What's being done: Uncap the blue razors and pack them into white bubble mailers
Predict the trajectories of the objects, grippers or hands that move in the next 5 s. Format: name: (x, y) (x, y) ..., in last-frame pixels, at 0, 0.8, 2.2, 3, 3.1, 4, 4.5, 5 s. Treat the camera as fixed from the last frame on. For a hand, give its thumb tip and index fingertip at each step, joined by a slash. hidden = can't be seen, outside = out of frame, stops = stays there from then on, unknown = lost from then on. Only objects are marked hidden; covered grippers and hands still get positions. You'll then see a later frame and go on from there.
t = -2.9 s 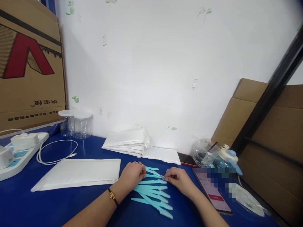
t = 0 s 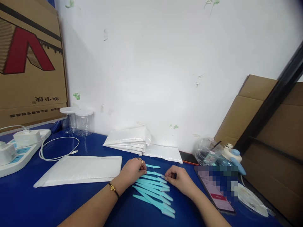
white bubble mailer: (81, 170) (81, 170) (81, 170) (81, 170) (81, 170) (98, 166) (107, 176) (117, 174)
bunch of blue razors: (154, 190) (154, 190) (154, 190) (151, 186) (148, 188) (154, 182) (180, 176) (162, 179)
clear razor cap: hidden (179, 172) (167, 165) hidden hidden hidden hidden hidden
left hand: (145, 172)/(144, 173) (143, 167)/(144, 165) (144, 165)/(145, 169) (152, 168)/(152, 162) (147, 174)/(147, 158) (107, 171)/(115, 157) (97, 147)/(113, 147) (109, 157)/(118, 155)
right hand: (167, 178)/(166, 179) (184, 174)/(180, 172) (170, 165)/(169, 166) (156, 205)/(154, 166) (154, 215)/(151, 169) (165, 196)/(158, 183) (174, 173)/(174, 173) (172, 193)/(166, 192)

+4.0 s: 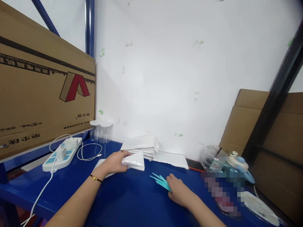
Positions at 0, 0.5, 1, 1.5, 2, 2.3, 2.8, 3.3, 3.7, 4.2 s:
white bubble mailer: (121, 163) (127, 170) (134, 170) (141, 167) (141, 166) (142, 165) (141, 162) (154, 159) (158, 156) (177, 158)
bunch of blue razors: (163, 182) (183, 175) (167, 171) (154, 169) (149, 163) (145, 163) hidden hidden hidden hidden
left hand: (126, 167)/(132, 158) (121, 148)/(130, 149) (128, 156)/(134, 156) (134, 159)/(138, 156) (136, 160)/(138, 157) (136, 160)/(139, 155) (135, 159)/(142, 152) (146, 158)/(150, 153) (144, 155)/(150, 155) (131, 156)/(133, 156)
right hand: (172, 193)/(166, 183) (177, 171)/(178, 172) (172, 179)/(169, 179) (166, 165)/(163, 167) (155, 163)/(152, 162) (148, 160)/(145, 159) (154, 159)/(151, 159) (165, 152)/(161, 150) (174, 156)/(170, 155) (188, 158)/(190, 159)

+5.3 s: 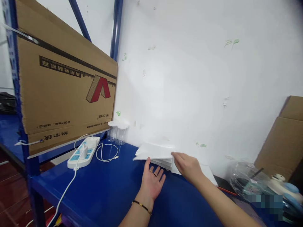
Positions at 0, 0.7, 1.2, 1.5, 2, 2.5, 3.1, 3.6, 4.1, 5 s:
white bubble mailer: (155, 153) (184, 180) (179, 158) (177, 157) (146, 174) (147, 168) stops
bunch of blue razors: hidden (200, 207) (187, 199) (187, 198) (185, 202) (194, 213) stops
blue razor: hidden hidden hidden hidden hidden hidden (206, 195) (202, 181) (196, 175) (196, 175)
blue razor: hidden hidden hidden hidden hidden hidden (195, 192) (195, 192) (193, 186) (197, 178)
blue razor: hidden hidden hidden hidden hidden hidden hidden (176, 193) (176, 193) (185, 193)
left hand: (149, 158)/(154, 162) (173, 158)/(168, 154) (176, 142)/(169, 136) (174, 169)/(170, 145) (149, 192)/(153, 168) (178, 187)/(177, 183) (185, 192)/(184, 192) (179, 178)/(178, 180) (177, 182)/(176, 179) (178, 193)/(176, 192)
right hand: (177, 158)/(172, 154) (198, 225)/(197, 186) (195, 209)/(189, 191) (196, 209)/(188, 191) (194, 213)/(186, 193) (212, 201)/(208, 202) (202, 199)/(201, 198) (203, 181)/(206, 192) (200, 189)/(200, 190) (193, 196)/(194, 195)

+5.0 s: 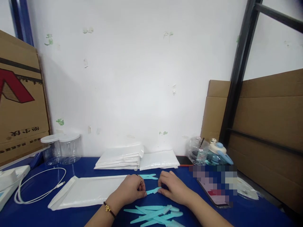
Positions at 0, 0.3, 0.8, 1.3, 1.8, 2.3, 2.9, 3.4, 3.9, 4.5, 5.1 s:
blue razor: (151, 192) (151, 187) (144, 181) (138, 180) hidden hidden hidden hidden hidden hidden hidden
blue razor: hidden hidden (148, 217) (156, 201) (147, 181) hidden hidden hidden hidden hidden hidden
blue razor: hidden hidden hidden hidden (159, 199) (152, 183) (147, 185) hidden hidden hidden hidden
blue razor: hidden hidden hidden (142, 210) (142, 210) (142, 210) (151, 206) (150, 183) hidden hidden hidden
blue razor: hidden hidden hidden hidden (157, 212) (157, 212) (157, 212) (157, 212) (163, 212) (146, 178) hidden
blue razor: hidden hidden hidden (161, 217) (161, 217) (161, 217) (161, 217) (161, 217) (161, 217) (161, 217) (158, 201)
left hand: (145, 196)/(143, 195) (144, 187)/(144, 188) (145, 186)/(145, 183) (153, 205)/(150, 203) (146, 187)/(146, 181) (143, 182)/(143, 184) (144, 221)/(144, 206) (142, 184)/(141, 187) (155, 217)/(155, 208) (140, 181)/(140, 182) (153, 206)/(152, 205)
right hand: (159, 191)/(160, 188) (159, 189)/(161, 190) (167, 185)/(170, 187) (165, 208)/(166, 202) (170, 199)/(173, 195) (171, 186)/(171, 187) (161, 209)/(160, 204) (165, 185)/(166, 185) (170, 182)/(171, 184) (170, 178)/(172, 184) (169, 207)/(169, 202)

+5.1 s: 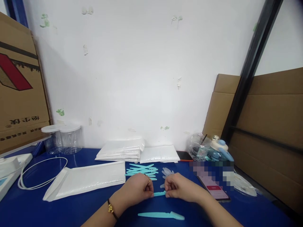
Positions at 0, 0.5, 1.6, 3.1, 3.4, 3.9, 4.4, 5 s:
blue razor: (159, 194) (154, 183) hidden hidden hidden hidden hidden hidden
blue razor: (161, 215) (161, 215) (150, 184) (149, 204) stops
blue razor: hidden hidden hidden (149, 179) (148, 179) (151, 188) (151, 187) (153, 191)
clear razor cap: hidden hidden hidden hidden (164, 179) (164, 187) (165, 187) (162, 192)
left hand: (153, 197)/(152, 196) (149, 182)/(148, 184) (140, 186)/(139, 187) (144, 186)/(145, 180) (139, 176)/(140, 178) (143, 184)/(143, 189) (143, 184)/(143, 188) (146, 189)/(146, 193)
right hand: (168, 199)/(168, 195) (165, 185)/(166, 185) (175, 184)/(175, 182) (170, 182)/(168, 183) (168, 181)/(169, 181) (174, 189)/(171, 192) (175, 190)/(172, 193) (171, 193)/(169, 196)

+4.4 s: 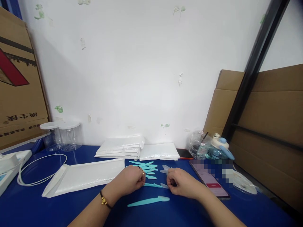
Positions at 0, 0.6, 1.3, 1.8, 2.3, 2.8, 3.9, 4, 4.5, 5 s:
blue razor: (151, 185) (153, 189) (142, 191) stops
blue razor: hidden (150, 177) (149, 180) (148, 180) (148, 181) (146, 180) (140, 187) stops
clear razor cap: (164, 185) (161, 190) (156, 190) stops
clear razor cap: hidden hidden (167, 182) (163, 184) (161, 181) (162, 185) (157, 184) stops
clear razor cap: hidden hidden hidden hidden hidden hidden (170, 176) (169, 177) (165, 178) (162, 172)
left hand: (142, 182)/(142, 186) (146, 187)/(146, 191) (144, 177)/(143, 182) (143, 178)/(143, 182) (143, 177)/(143, 182) (141, 178)/(141, 183) (139, 174)/(143, 172) (139, 174)/(143, 172) (142, 169)/(144, 172) (144, 170)/(145, 175)
right hand: (175, 187)/(172, 191) (171, 191)/(168, 194) (174, 183)/(173, 186) (169, 186)/(168, 186) (166, 182)/(165, 185) (167, 185)/(166, 186) (177, 174)/(174, 175) (174, 178)/(172, 178) (170, 179)/(170, 179) (165, 172)/(167, 174)

